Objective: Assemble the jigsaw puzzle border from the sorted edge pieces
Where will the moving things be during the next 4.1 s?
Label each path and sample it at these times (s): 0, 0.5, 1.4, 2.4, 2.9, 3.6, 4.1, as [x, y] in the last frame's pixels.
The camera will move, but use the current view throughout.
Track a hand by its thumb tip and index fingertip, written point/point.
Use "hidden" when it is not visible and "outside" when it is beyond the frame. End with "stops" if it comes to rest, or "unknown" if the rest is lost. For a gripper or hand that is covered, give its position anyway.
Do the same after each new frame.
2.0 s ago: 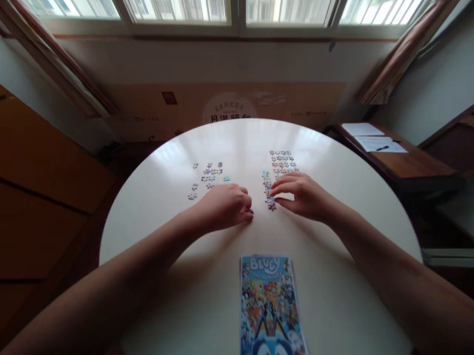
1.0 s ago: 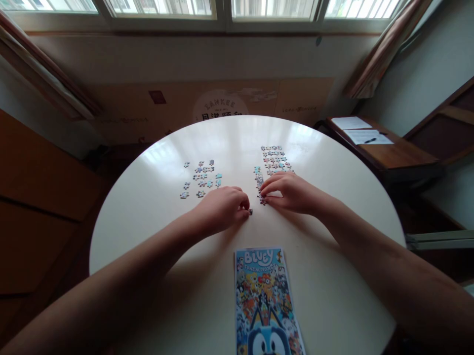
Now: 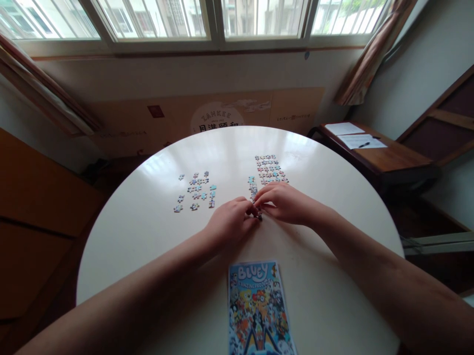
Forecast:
left hand: [255, 220]/[257, 219] [251, 219]/[256, 218] [248, 220]/[258, 220] [240, 213]/[252, 216] [239, 215]/[251, 222] [244, 217]/[251, 225] [243, 217]/[252, 223]
right hand: [262, 207]/[256, 214] [262, 208]/[255, 214] [258, 212]/[254, 215] [259, 213]/[254, 214] [266, 208]/[260, 213] [272, 215]/[266, 221] [272, 215]/[267, 221]

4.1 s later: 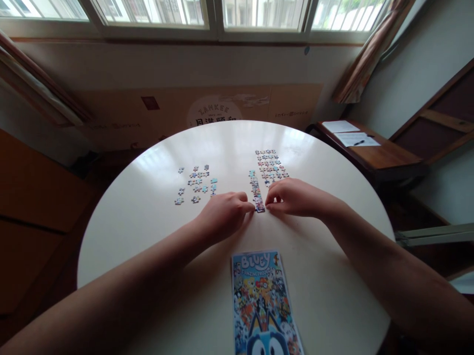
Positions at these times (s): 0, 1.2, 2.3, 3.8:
left hand: [245, 209]/[253, 215] [246, 209]/[255, 214] [168, 164]/[179, 166] [172, 171]/[178, 179]
right hand: [273, 208]/[268, 213] [275, 207]/[271, 212] [283, 178]/[274, 185] [285, 183]/[278, 192]

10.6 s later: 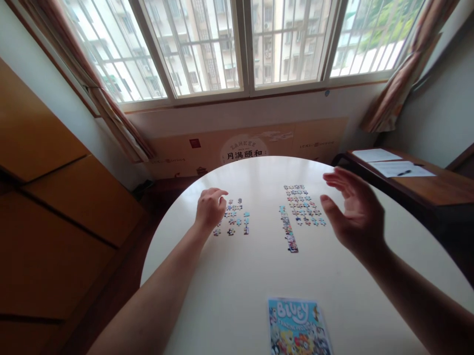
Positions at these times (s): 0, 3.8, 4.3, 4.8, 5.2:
black, orange and blue puzzle piece: [239, 207] [239, 207] [252, 216] [268, 226] [267, 227]
left hand: [220, 198]/[228, 195] [229, 207]/[231, 206] [245, 206]/[244, 208] [266, 224]/[265, 224] [269, 229]/[263, 226]

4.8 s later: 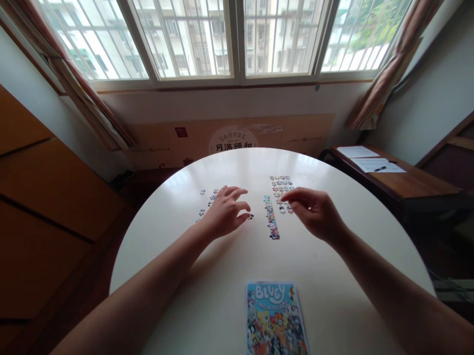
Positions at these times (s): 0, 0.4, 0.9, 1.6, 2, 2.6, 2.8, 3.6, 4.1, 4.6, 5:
black, orange and blue puzzle piece: [250, 216] [250, 217] [244, 227] stops
blue and orange edge puzzle piece: hidden hidden hidden hidden hidden [246, 216] [254, 228] [259, 223] [266, 224] [267, 226] [268, 230]
left hand: [249, 215]/[248, 214] [252, 219]/[247, 216] [237, 222]/[250, 226] [207, 204]/[210, 203] [209, 208]/[209, 209] [250, 220]/[248, 219] [257, 225]/[255, 224] [258, 221]/[266, 215] [264, 222]/[268, 209] [264, 226]/[265, 221] [264, 233]/[269, 234]
right hand: [293, 205]/[282, 204] [280, 214]/[271, 214] [279, 217]/[270, 217] [277, 220]/[268, 222] [277, 221]/[267, 222] [280, 235]/[276, 238] [280, 239]/[276, 240] [278, 237]/[274, 235] [270, 231]/[268, 231] [272, 232]/[270, 233] [271, 234]/[270, 235]

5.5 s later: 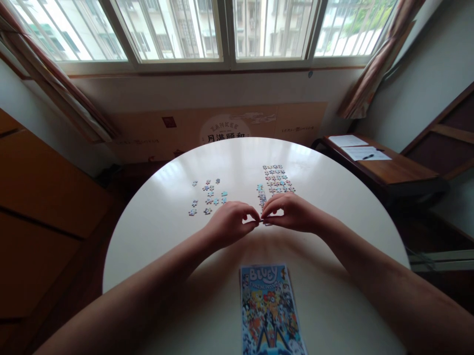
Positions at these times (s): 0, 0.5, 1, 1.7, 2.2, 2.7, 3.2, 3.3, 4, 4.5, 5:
dark blue edge puzzle piece: [218, 180] [218, 180] [218, 180] [218, 180] [218, 180] [218, 180] [218, 180] [218, 180] [243, 193] [248, 221] [248, 221]
left hand: [255, 224]/[261, 225] [258, 226]/[263, 228] [258, 226]/[263, 228] [260, 225]/[264, 227] [258, 225]/[264, 228] [213, 178]/[216, 180] [196, 176]/[200, 176] [201, 180]/[204, 179] [240, 194]/[242, 195] [244, 224]/[248, 223] [244, 225]/[248, 221]

